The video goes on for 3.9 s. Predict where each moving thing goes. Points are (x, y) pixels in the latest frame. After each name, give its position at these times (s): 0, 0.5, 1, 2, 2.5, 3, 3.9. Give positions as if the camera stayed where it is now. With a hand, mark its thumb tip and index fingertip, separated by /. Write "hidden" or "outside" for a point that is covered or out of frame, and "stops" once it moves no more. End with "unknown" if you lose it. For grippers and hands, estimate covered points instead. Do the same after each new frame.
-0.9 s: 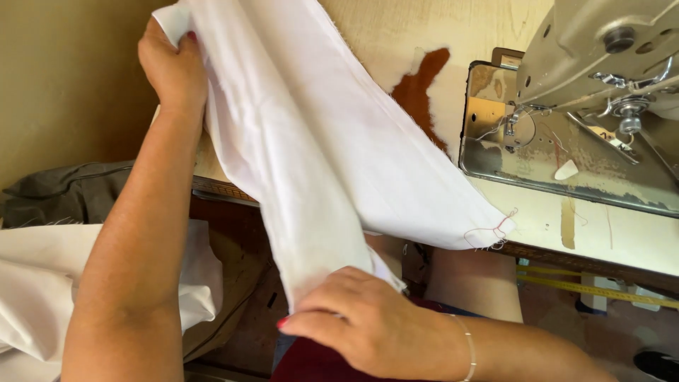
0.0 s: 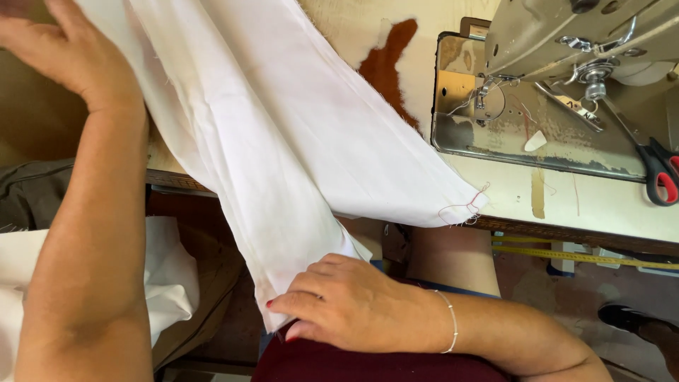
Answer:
white fabric garment: (271, 127) (295, 96) (386, 118) (392, 110) (418, 105) (413, 105) (421, 105)
left hand: outside (346, 122)/(320, 53) (434, 144)/(432, 78) (470, 170)/(467, 100) (493, 158)/(483, 84) (482, 151)/(479, 82) (456, 198)/(486, 126)
right hand: (285, 333)/(276, 306) (388, 261)/(381, 242) (463, 213)/(460, 203) (475, 185)/(472, 163) (494, 176)/(496, 149) (488, 172)/(490, 145) (513, 187)/(502, 183)

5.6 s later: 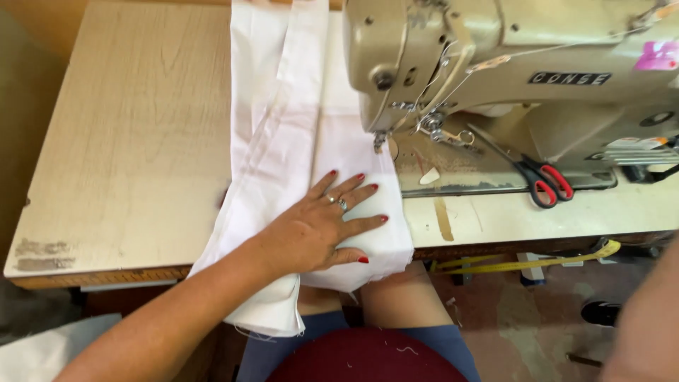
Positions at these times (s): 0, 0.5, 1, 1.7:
left hand: (365, 258)/(384, 220) (366, 257)/(381, 221) (371, 222)/(371, 201) (374, 93)/(383, 102)

